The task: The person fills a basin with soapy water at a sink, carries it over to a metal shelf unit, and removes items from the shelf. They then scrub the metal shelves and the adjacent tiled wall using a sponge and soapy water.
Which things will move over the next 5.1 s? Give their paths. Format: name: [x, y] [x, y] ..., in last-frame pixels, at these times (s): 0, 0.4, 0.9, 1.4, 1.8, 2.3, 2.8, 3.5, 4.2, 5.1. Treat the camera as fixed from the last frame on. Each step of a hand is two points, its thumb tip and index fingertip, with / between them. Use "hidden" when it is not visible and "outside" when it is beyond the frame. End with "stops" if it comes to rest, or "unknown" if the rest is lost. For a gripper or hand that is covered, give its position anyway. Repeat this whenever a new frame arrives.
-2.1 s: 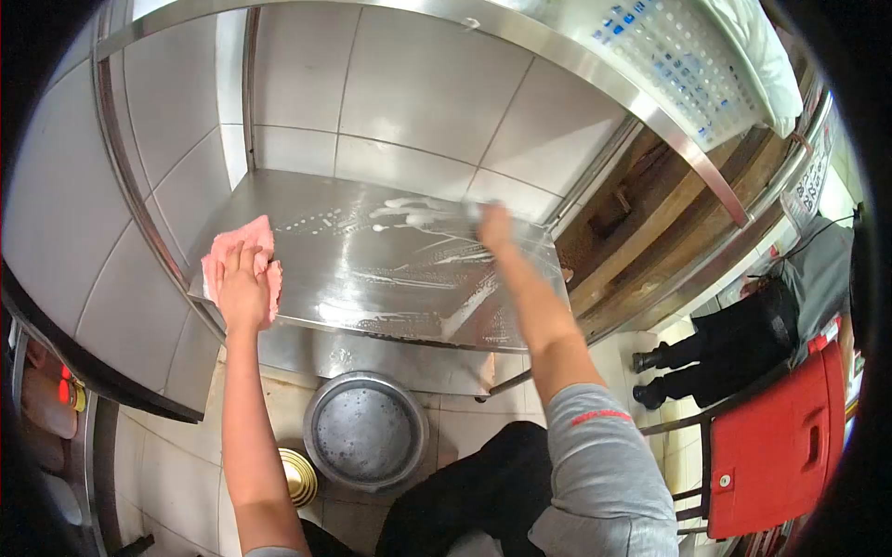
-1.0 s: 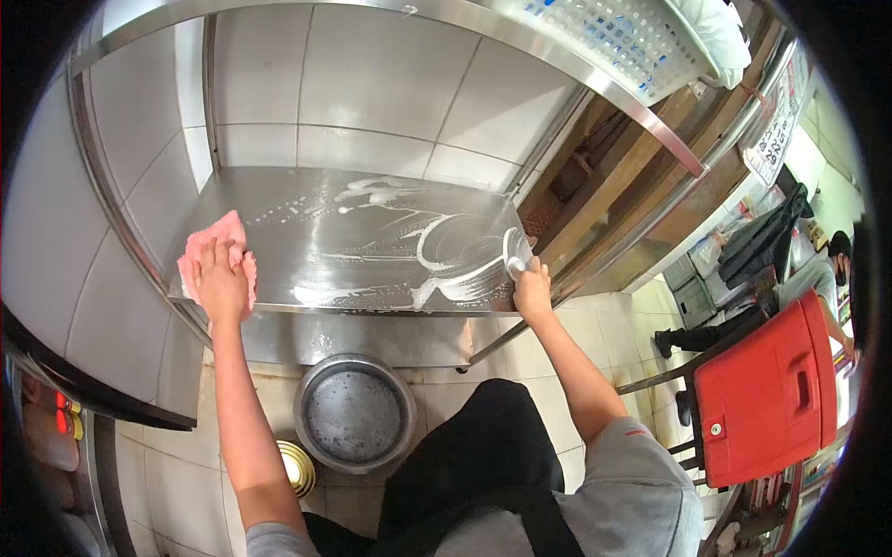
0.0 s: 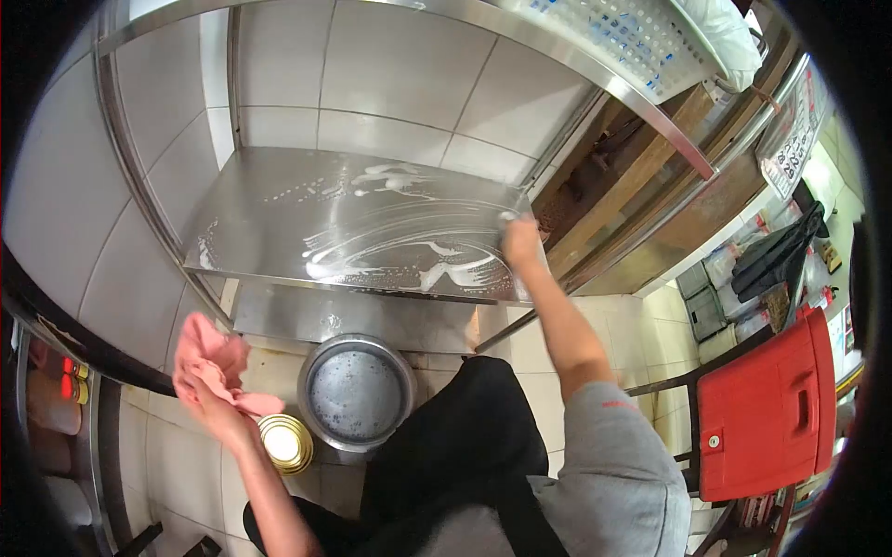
pink cloth: [215, 362] [210, 396] [223, 390] [224, 382] [218, 374] [208, 378] [198, 389] [190, 397] [206, 383] [191, 405]
soapy blue-grey sponge: [511, 223] [486, 263] [409, 280] [345, 284] [445, 292] [316, 284] [476, 225] [208, 235] [194, 262] [304, 345]
left hand: [188, 372]/[191, 362] [181, 398]/[179, 387] [199, 382]/[199, 377] [206, 380]/[198, 371] [206, 375]/[196, 364] [193, 371]/[192, 363] [178, 381]/[181, 376] [177, 398]/[180, 395] [190, 385]/[190, 379] [175, 400]/[176, 394]
right hand: [507, 227]/[504, 225] [494, 279]/[483, 261] [424, 296]/[409, 278] [367, 299]/[355, 287] [455, 309]/[449, 294] [317, 301]/[319, 278] [474, 224]/[478, 220] [212, 215]/[203, 216] [199, 268]/[194, 254] [307, 353]/[301, 333]

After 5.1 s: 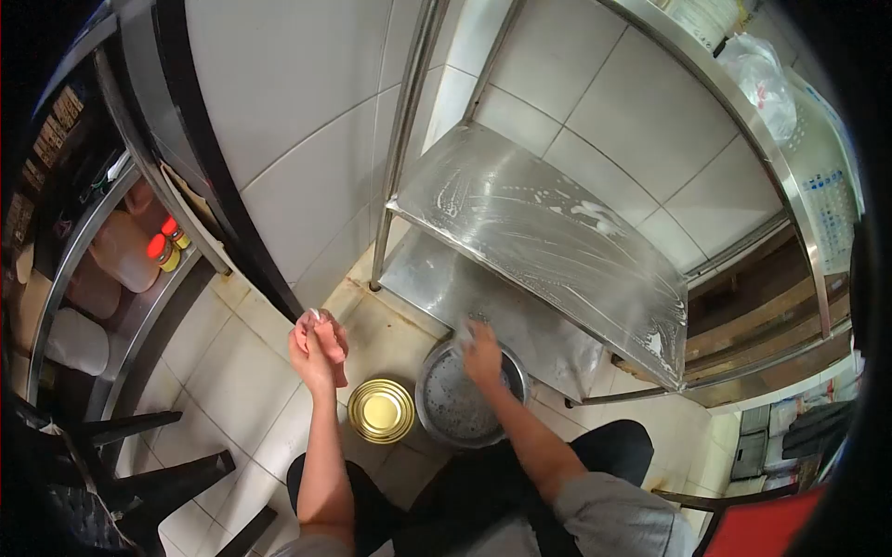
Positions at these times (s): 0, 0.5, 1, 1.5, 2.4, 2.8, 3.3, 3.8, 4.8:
pink cloth: [323, 341] [287, 353] [257, 367] [272, 365] [245, 373] [68, 129] hidden hidden hidden
soapy blue-grey sponge: [467, 334] [422, 340] [314, 278] [299, 298] outside outside [388, 37] [367, 98] [277, 85]
left hand: [308, 328]/[309, 322] [271, 337]/[269, 337] [235, 358]/[233, 354] [251, 360]/[242, 356] [232, 351]/[233, 355] [98, 76]/[74, 91] unknown
right hand: [465, 343]/[469, 322] [416, 343]/[425, 328] [310, 280]/[318, 267] [305, 299]/[303, 288] [300, 3]/outside [324, 0]/outside [362, 57]/[382, 45] [359, 99]/[377, 74] [276, 105]/[245, 80]

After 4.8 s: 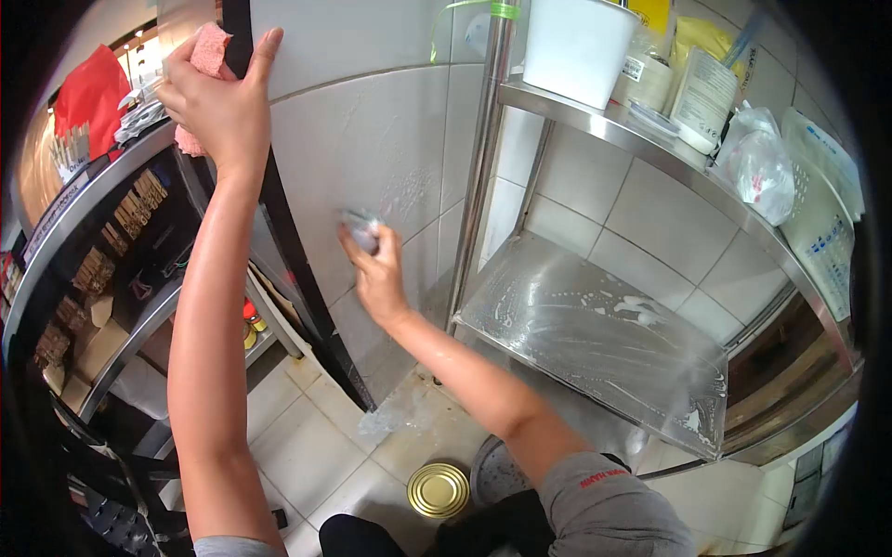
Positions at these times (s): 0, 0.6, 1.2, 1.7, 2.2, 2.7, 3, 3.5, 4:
pink cloth: [205, 70] [200, 73] [204, 78] [204, 77] [208, 161] [196, 160] [205, 163] hidden hidden
soapy blue-grey sponge: [361, 230] [307, 135] [332, 274] [633, 303] [584, 200] [609, 151] [581, 181] [537, 225] [599, 239]
left hand: [288, 38]/[203, 43] [239, 33]/[197, 44] [270, 38]/[195, 57] [261, 47]/[195, 52] [274, 53]/[200, 62] [266, 49]/[193, 69] [276, 55]/[201, 74] [305, 53]/[227, 69] [306, 47]/[218, 60]
right hand: [361, 246]/[335, 225] [322, 173]/[283, 143] [344, 295]/[325, 266] [641, 310]/[633, 298] [591, 218]/[579, 202] [609, 175]/[595, 155] [599, 137]/[587, 111] [548, 237]/[540, 225] [609, 242]/[601, 230]

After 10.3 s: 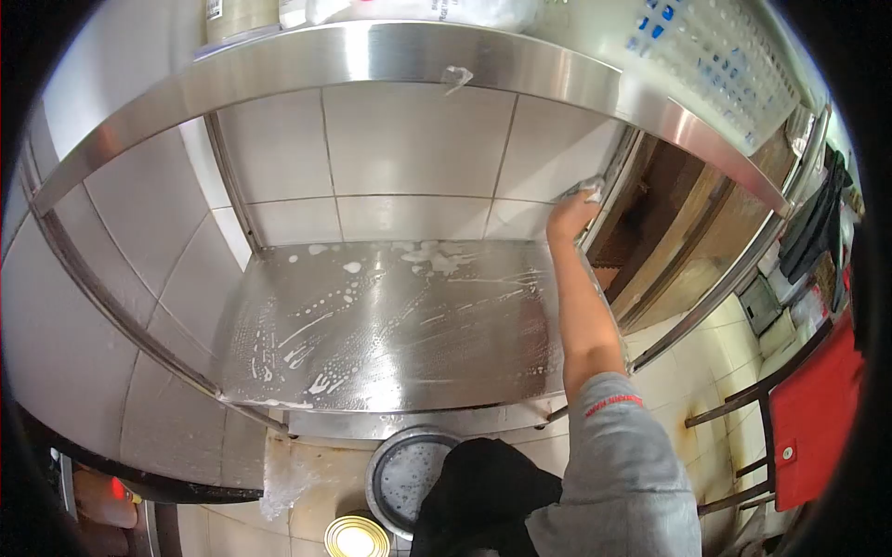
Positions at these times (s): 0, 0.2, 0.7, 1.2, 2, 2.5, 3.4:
soapy blue-grey sponge: hidden [550, 234] [486, 207] [386, 173] [294, 194] [298, 190] [429, 231]

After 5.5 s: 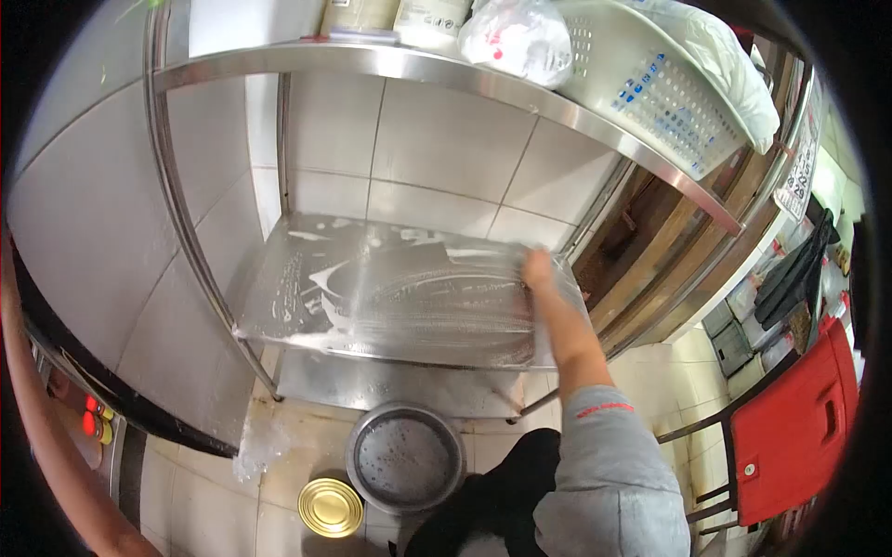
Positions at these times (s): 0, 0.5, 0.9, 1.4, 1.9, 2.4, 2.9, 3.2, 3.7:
soapy blue-grey sponge: hidden hidden hidden [302, 306] [564, 357] [263, 333] [321, 300] [338, 92] [320, 182]

